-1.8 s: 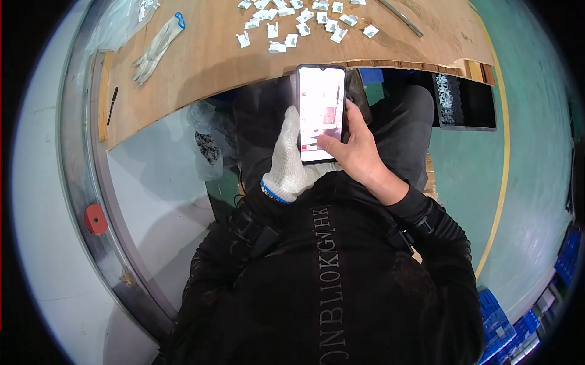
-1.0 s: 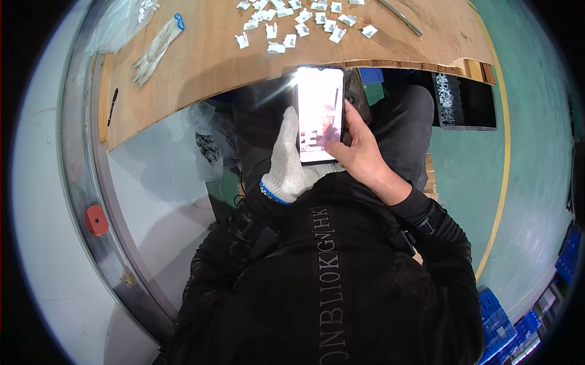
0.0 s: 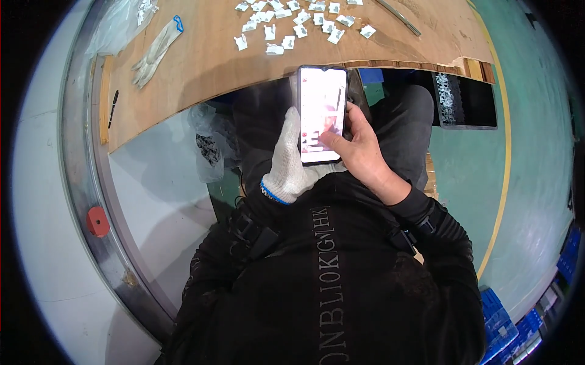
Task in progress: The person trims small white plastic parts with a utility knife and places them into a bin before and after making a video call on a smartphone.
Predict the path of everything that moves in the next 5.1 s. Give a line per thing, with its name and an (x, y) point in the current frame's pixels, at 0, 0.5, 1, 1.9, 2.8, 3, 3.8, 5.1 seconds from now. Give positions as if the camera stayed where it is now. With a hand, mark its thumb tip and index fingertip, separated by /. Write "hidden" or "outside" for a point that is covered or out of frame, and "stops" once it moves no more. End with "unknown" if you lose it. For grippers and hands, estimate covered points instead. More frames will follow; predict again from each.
black smartphone: (323, 115) (323, 116) (324, 117) (323, 117) (303, 108) (206, 85) (158, 65) (158, 66)
left hand: (286, 110)/(325, 107) (286, 111)/(325, 108) (287, 112)/(325, 109) (286, 111)/(327, 110) (262, 104)/(313, 102) (181, 90)/(231, 74) (141, 71)/(151, 70) (321, 37)/(325, 22)
right hand: (322, 133)/(331, 104) (321, 134)/(329, 108) (322, 134)/(329, 110) (324, 137)/(329, 108) (333, 123)/(331, 97) (356, 127)/(352, 109) (401, 74)/(399, 64) (373, 58)/(366, 43)

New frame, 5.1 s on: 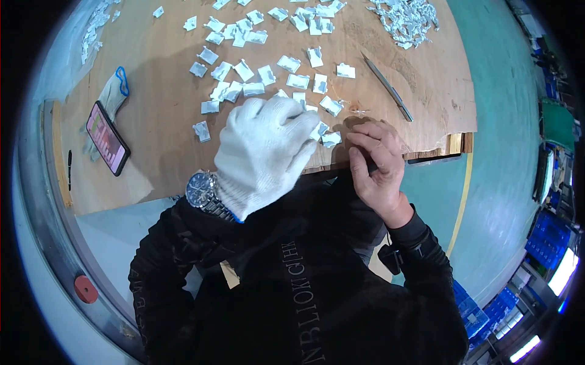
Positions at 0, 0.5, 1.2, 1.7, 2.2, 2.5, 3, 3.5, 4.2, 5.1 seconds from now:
small white plastic part: (201, 131) (201, 131) (201, 131) (211, 139) (244, 144) (244, 144) (244, 144) (244, 144) (244, 144) hidden
left hand: (303, 139)/(311, 121) (240, 140)/(241, 122) (240, 153)/(244, 137) (202, 143)/(203, 124) (204, 149)/(209, 131) (206, 148)/(214, 128) (190, 127)/(196, 105) (189, 115)/(201, 99) (223, 101)/(239, 83) (254, 104)/(251, 92)
right hand: (356, 151)/(352, 138) (360, 144)/(356, 135) (355, 127)/(349, 105) (357, 123)/(339, 106) (363, 123)/(341, 104) (363, 122)/(340, 103) (369, 121)/(348, 99) (368, 121)/(349, 100) (363, 104)/(347, 78) (392, 87)/(390, 69)

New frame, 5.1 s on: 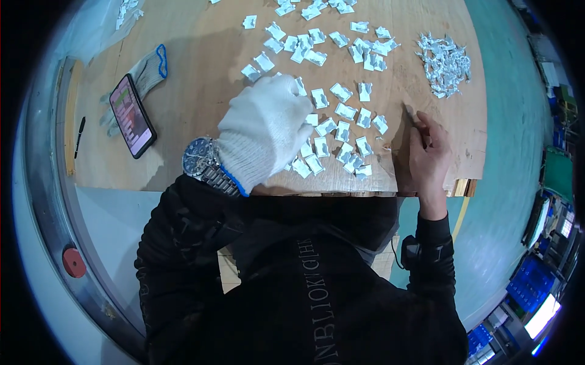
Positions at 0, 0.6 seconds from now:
slim metal utility knife: (420, 132) (357, 170)
left hand: (301, 122)/(299, 109) (313, 171)/(316, 151)
right hand: (420, 130)/(423, 114) (362, 163)/(348, 149)

